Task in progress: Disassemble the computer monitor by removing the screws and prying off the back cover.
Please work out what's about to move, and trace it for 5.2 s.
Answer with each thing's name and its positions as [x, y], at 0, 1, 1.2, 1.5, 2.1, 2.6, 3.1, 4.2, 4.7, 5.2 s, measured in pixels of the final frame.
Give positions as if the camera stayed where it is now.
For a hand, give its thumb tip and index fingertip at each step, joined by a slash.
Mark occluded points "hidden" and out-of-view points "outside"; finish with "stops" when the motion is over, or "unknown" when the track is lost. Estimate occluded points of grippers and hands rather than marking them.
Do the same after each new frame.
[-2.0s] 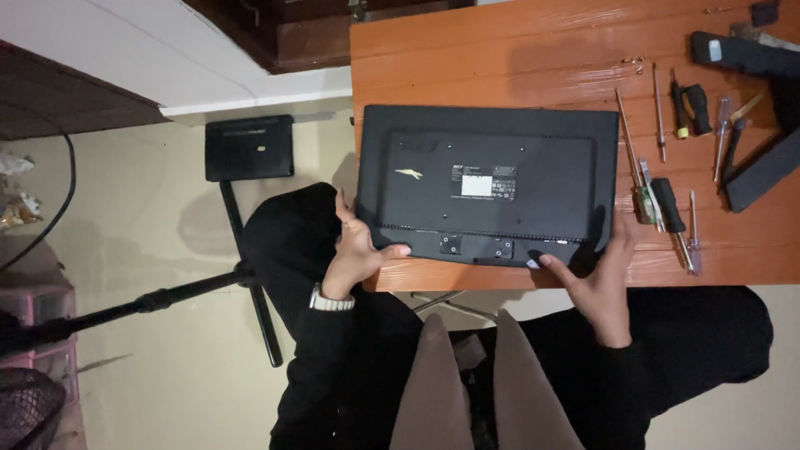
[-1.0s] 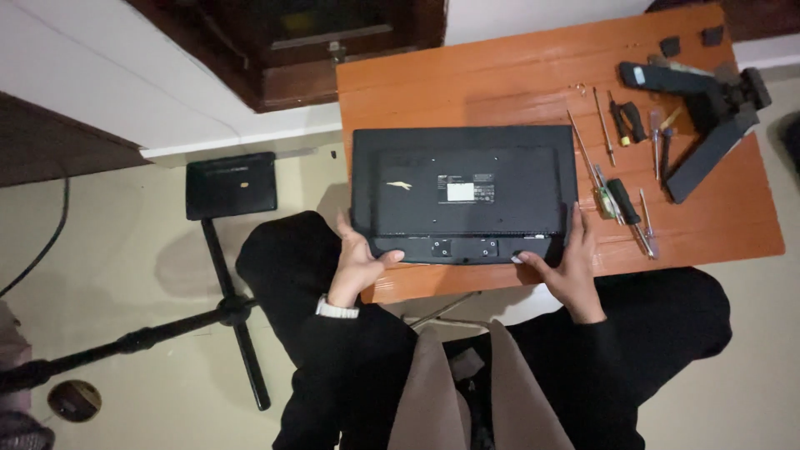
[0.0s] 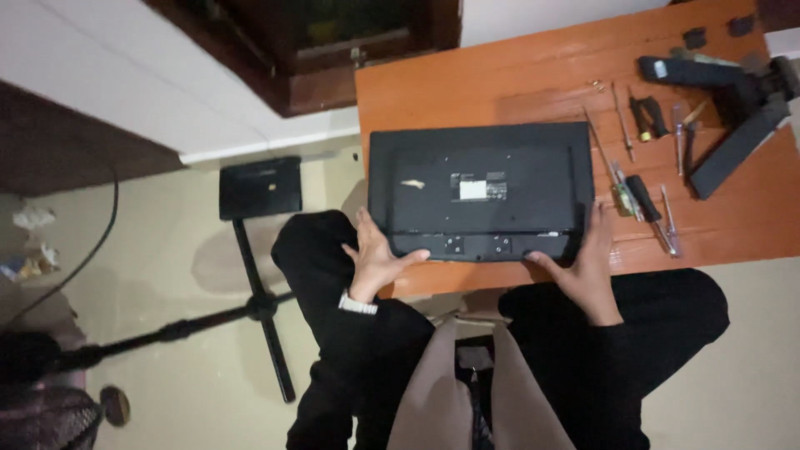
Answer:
left hand: [431, 253]/[361, 208] [444, 256]/[374, 207] [450, 255]/[376, 204] [447, 258]/[376, 206] [441, 258]/[423, 182] [440, 262]/[421, 191] [444, 260]/[419, 190] [448, 252]/[389, 219] [444, 250]/[400, 222] [444, 249]/[401, 222]
right hand: [529, 259]/[598, 200] [537, 258]/[615, 197] [540, 262]/[616, 201] [537, 272]/[613, 203] [531, 267]/[592, 200] [535, 263]/[589, 203] [539, 255]/[587, 190] [548, 251]/[595, 193] stops

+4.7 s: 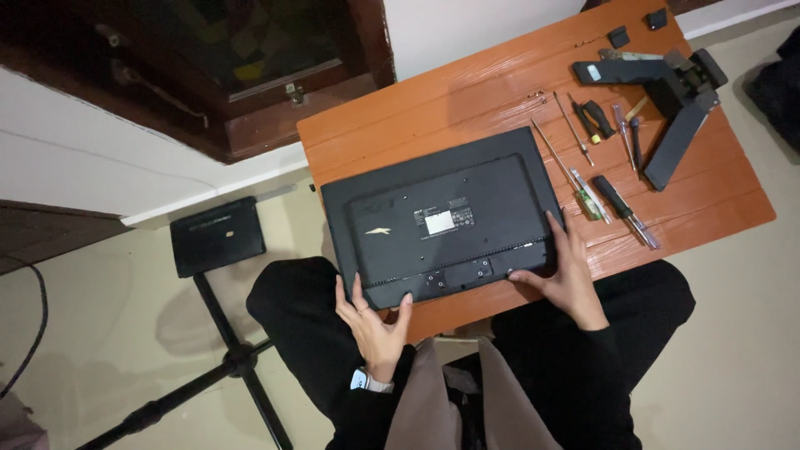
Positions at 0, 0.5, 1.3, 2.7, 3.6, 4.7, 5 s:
black computer monitor: [442, 217] [441, 220] [444, 217] [458, 231] [464, 257] [467, 287] [483, 343]
left hand: [408, 296]/[356, 274] [408, 296]/[357, 275] [409, 296]/[358, 274] [409, 285]/[357, 259] [400, 280]/[350, 262] [264, 248]/[180, 206] [424, 423]/[413, 379]
right hand: [513, 276]/[548, 212] [514, 276]/[548, 213] [515, 276]/[548, 214] [508, 268]/[554, 226] [508, 272]/[562, 227] [541, 269]/[564, 227] [655, 335]/[600, 281]

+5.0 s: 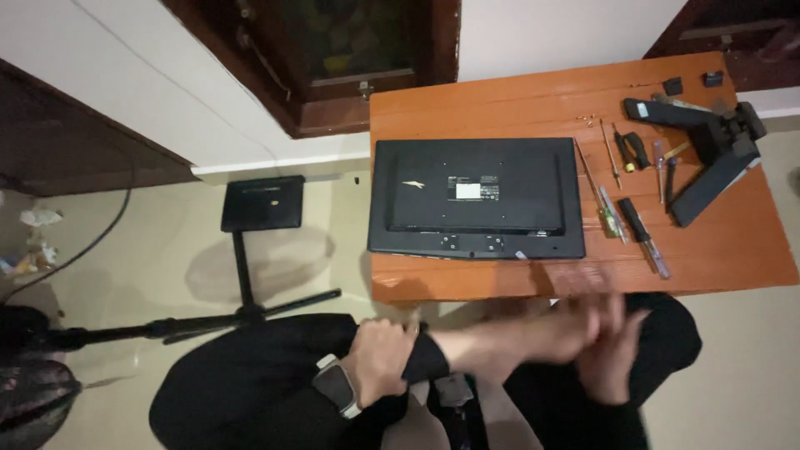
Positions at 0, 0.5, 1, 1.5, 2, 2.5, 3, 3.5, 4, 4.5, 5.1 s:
black computer monitor: [476, 198] [476, 198] [476, 198] [476, 198] [484, 228] [483, 216] [495, 208] [501, 203] [498, 202] stops
left hand: [408, 365]/[408, 325] [425, 335]/[431, 343] [469, 380]/[490, 348] [517, 380]/[522, 357] [424, 192]/[398, 181] [451, 191]/[413, 156] [472, 217]/[438, 157] [461, 234]/[442, 158] [457, 236]/[436, 166] [460, 228]/[440, 162] [462, 225]/[438, 159]
right hand: [642, 308]/[603, 266] [598, 393]/[593, 393] [682, 448]/[688, 444] [627, 349]/[643, 338] [529, 307]/[575, 260] [538, 297]/[583, 259] [553, 286]/[591, 259] [557, 275]/[590, 253] [544, 276]/[587, 249] [548, 271]/[599, 245] [544, 269]/[591, 247]

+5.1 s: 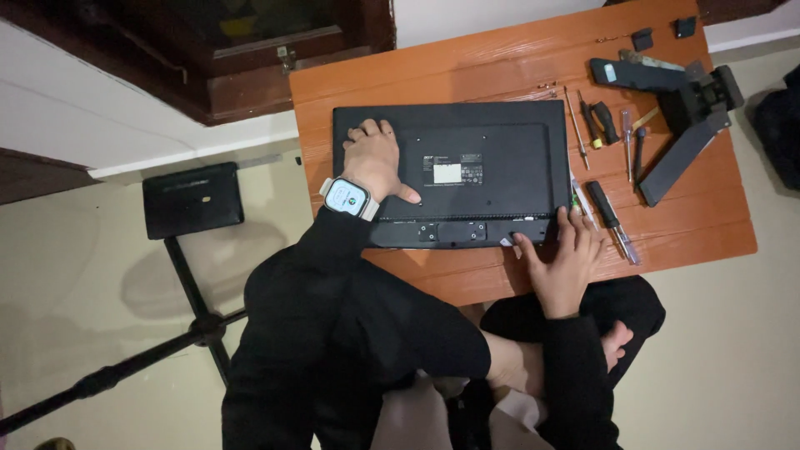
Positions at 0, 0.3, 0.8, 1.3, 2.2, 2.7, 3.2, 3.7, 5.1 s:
black-handled screwdriver: [610, 217] [610, 217] [610, 217] [609, 226] [609, 222] [611, 218] [613, 217] [613, 217] [699, 240]
left hand: [418, 202]/[379, 124] [417, 207]/[377, 128] [416, 217]/[377, 134] [412, 226]/[375, 142] [457, 251]/[457, 151] [460, 248]/[462, 151] [460, 254]/[472, 152] [453, 245]/[475, 148] [457, 244]/[470, 146]
right hand: [513, 238]/[561, 208] [530, 238]/[562, 210] [626, 227]/[622, 218] [593, 219]/[611, 219] [600, 217]/[615, 216] [608, 220]/[616, 213] [611, 218]/[619, 209] [612, 213]/[616, 216] [693, 234]/[697, 236]

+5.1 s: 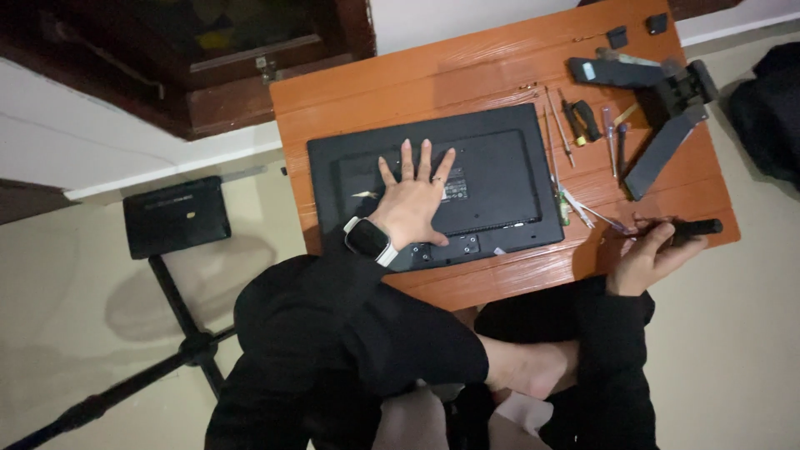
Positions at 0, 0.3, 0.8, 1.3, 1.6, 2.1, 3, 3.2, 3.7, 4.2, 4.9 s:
black-handled screwdriver: [678, 230] [666, 236] [650, 244] [641, 241] [641, 237] [577, 95] [546, 69] [570, 68] [611, 231] [560, 222] [527, 219]
small metal screw: hidden hidden hidden hidden hidden hidden hidden [538, 81] [607, 205] [536, 213] hidden
left hand: [445, 248]/[451, 151] [441, 248]/[457, 149] [434, 243]/[447, 140] [431, 242]/[439, 130] [431, 246]/[445, 133] [440, 244]/[453, 128] [447, 242]/[454, 125] [454, 238]/[450, 121] [446, 241]/[448, 124] [442, 240]/[442, 125] [500, 232]/[490, 227]
right hand: [671, 225]/[675, 227] [658, 229]/[677, 227] [640, 233]/[653, 233] [630, 233]/[638, 234] [634, 222]/[657, 220] [549, 114]/[554, 107] [528, 82]/[530, 79] [542, 81]/[544, 78] [611, 209]/[603, 211] [540, 215]/[544, 211] [503, 229]/[506, 225]

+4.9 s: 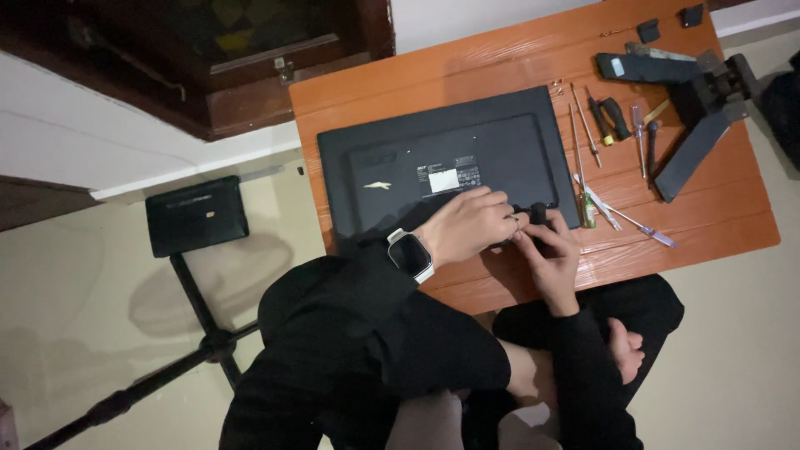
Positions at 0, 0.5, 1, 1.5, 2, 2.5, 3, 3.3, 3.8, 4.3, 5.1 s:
black-handled screwdriver: [539, 220] [529, 222] [556, 226] [548, 230] [513, 245] [515, 238] [516, 228] [551, 226] [573, 230] [550, 246] [496, 248]
left hand: [510, 233]/[501, 229] [491, 217]/[495, 217] [485, 222]/[480, 216] [483, 221]/[491, 216] [487, 228]/[512, 203] [500, 237]/[505, 219] [492, 229]/[492, 219] [496, 214]/[492, 205] [491, 209]/[492, 203] [464, 234]/[474, 228] [471, 250]/[478, 225]
right hand: [514, 231]/[518, 227] [511, 233]/[505, 215] [547, 224]/[556, 193] [537, 223]/[543, 211] [490, 233]/[491, 226] [488, 231]/[491, 228] [492, 224]/[501, 236] [531, 214]/[532, 234] [551, 217]/[549, 241] [535, 232]/[532, 248] [473, 243]/[472, 252]

